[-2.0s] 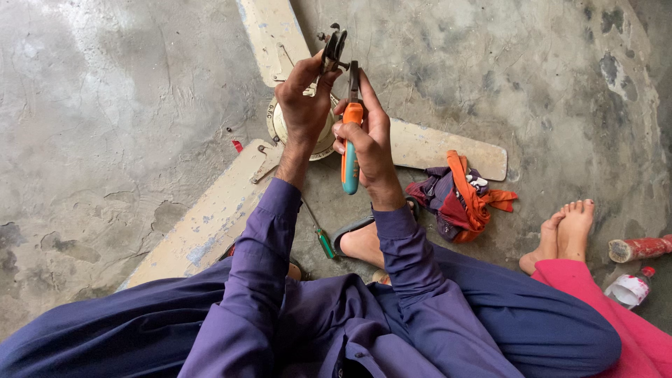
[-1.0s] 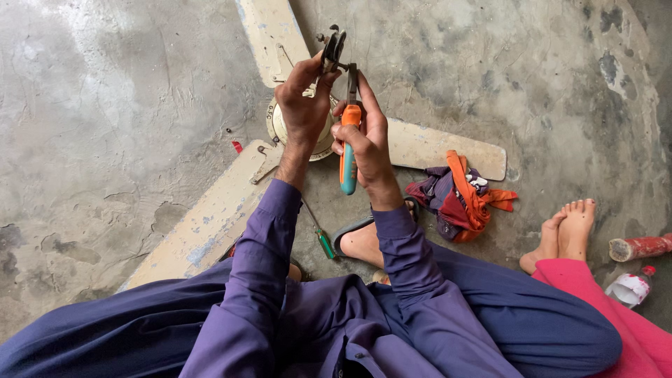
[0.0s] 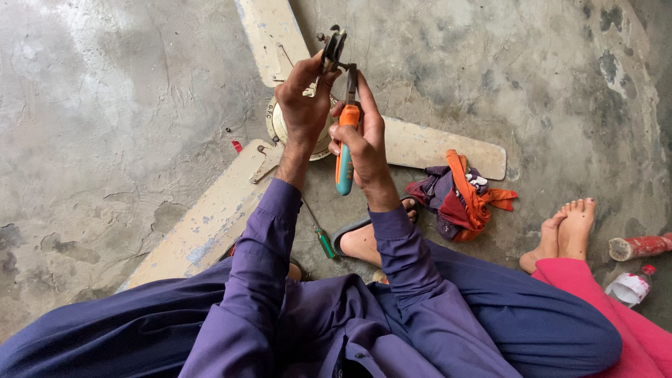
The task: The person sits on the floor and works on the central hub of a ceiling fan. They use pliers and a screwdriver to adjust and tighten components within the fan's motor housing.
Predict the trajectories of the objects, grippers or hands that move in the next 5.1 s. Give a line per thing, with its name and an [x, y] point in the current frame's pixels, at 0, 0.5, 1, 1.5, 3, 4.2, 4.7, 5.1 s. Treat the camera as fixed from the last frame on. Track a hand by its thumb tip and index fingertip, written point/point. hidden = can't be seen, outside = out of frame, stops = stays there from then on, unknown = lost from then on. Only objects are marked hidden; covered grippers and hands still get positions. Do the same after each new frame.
orange and teal pliers: [349, 125] [352, 122] [353, 123] [349, 123] [351, 122] [345, 125] [342, 180] [345, 189]
right hand: [339, 129]/[357, 68] [342, 128]/[360, 67] [342, 127]/[361, 68] [340, 128]/[356, 66] [341, 125]/[363, 67] [334, 131]/[352, 73] [331, 189]/[315, 177] [333, 151]/[333, 146]

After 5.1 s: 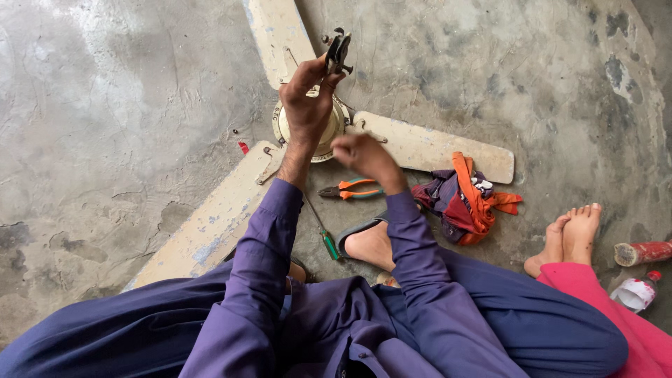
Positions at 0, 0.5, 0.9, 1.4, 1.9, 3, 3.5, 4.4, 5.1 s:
right hand: [339, 154]/[339, 150] [343, 74]/[350, 65] [351, 62]/[344, 90] [343, 73]/[348, 84] [349, 75]/[355, 72] [356, 59]/[343, 85] [348, 66]/[345, 85] [354, 66]/[344, 87] [352, 73]/[351, 79]

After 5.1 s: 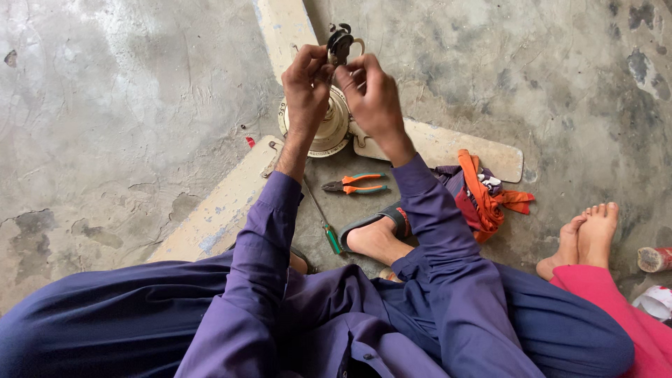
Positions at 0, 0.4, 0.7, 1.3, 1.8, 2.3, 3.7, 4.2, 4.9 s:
left hand: [326, 64]/[328, 55] [323, 67]/[328, 54] [326, 65]/[329, 56] [324, 66]/[330, 57] [323, 67]/[328, 57] [325, 66]/[327, 57] [331, 71]/[330, 53] [335, 74]/[331, 54] [343, 79]/[336, 50]
right hand: [346, 67]/[348, 75] [350, 64]/[334, 89] [342, 67]/[348, 75] [345, 65]/[342, 81] [346, 67]/[347, 75] [340, 75]/[351, 74] [344, 69]/[350, 73] [348, 73]/[356, 68] [344, 72]/[352, 71]

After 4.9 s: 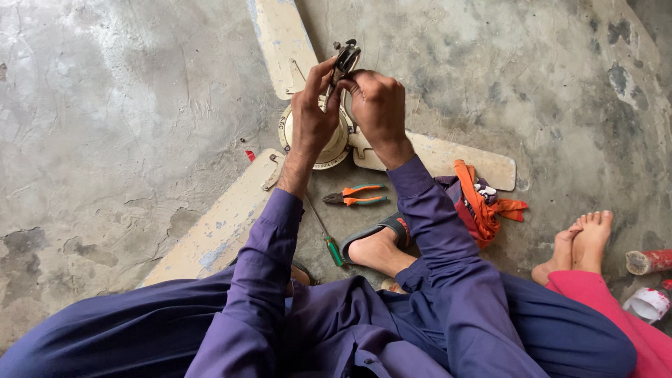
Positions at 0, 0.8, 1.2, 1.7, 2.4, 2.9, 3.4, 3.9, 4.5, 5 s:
ceiling fan downrod with black shackle: [342, 68] [337, 71] [349, 63] [349, 63] [355, 64] [356, 65] [351, 72] stops
small metal nut: [243, 140] [243, 140] [243, 140] [255, 114] [329, 29] [335, 41] hidden hidden hidden hidden
left hand: [341, 86]/[334, 58] [330, 100]/[308, 69] [244, 126]/[241, 120] [264, 131]/[261, 131] [338, 73]/[337, 60] [342, 74]/[341, 59] [353, 93]/[343, 72] [350, 90]/[334, 84] [357, 72]/[346, 64] [347, 80]/[339, 69]
right hand: [342, 78]/[350, 78] [345, 111]/[350, 117] [355, 146]/[359, 154] [347, 156]/[348, 162] [343, 79]/[363, 56] [349, 80]/[354, 63] [351, 90]/[342, 67] [363, 89]/[372, 74] [364, 83]/[364, 74] [358, 82]/[360, 77]

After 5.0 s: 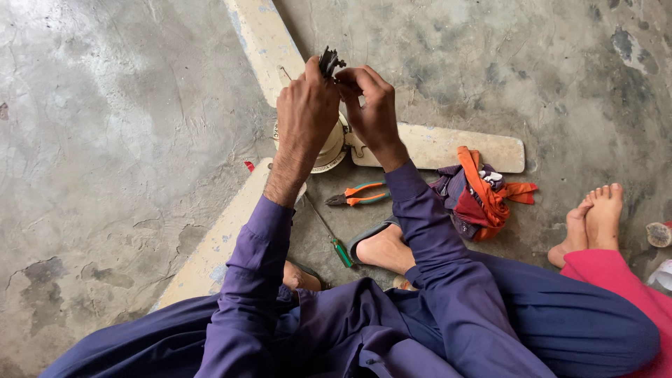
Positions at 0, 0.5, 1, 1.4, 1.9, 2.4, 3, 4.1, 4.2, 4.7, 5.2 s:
orange and teal pliers: [357, 196] [357, 196] [357, 196] [357, 196] [357, 196] [357, 196] [355, 198] [389, 125] [392, 117] [376, 111] [372, 113]
left hand: [327, 80]/[319, 69] [326, 82]/[317, 59] [325, 83]/[318, 63] [326, 79]/[326, 65] stops
right hand: [338, 81]/[340, 76] [338, 83]/[333, 82] [333, 90]/[331, 79] [337, 82]/[333, 91] [324, 98]/[334, 92] [319, 109]/[331, 96] [371, 193]/[367, 179] [404, 161]/[389, 127] [413, 144]/[398, 117] [406, 123]/[387, 102] [393, 143]/[385, 120]

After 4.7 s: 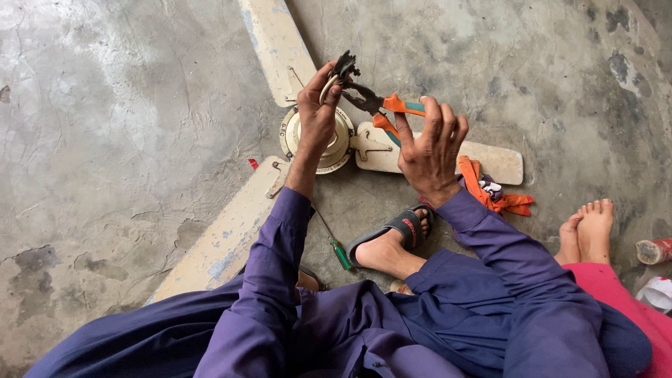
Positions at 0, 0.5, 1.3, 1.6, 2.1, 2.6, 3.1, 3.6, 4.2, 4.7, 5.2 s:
orange and teal pliers: [388, 112] [385, 115] [388, 115] [392, 115] [379, 124] [390, 113] [379, 123] [389, 114] [383, 122] [393, 110] [389, 110]
right hand: [414, 127]/[398, 105] [400, 145]/[394, 123] [410, 139]/[398, 113] [413, 130]/[403, 111] [387, 159]/[375, 144] [407, 140]/[400, 114] [383, 158]/[374, 142] [392, 147]/[395, 116] [388, 147]/[380, 139] [392, 147]/[398, 114] [403, 140]/[399, 113]

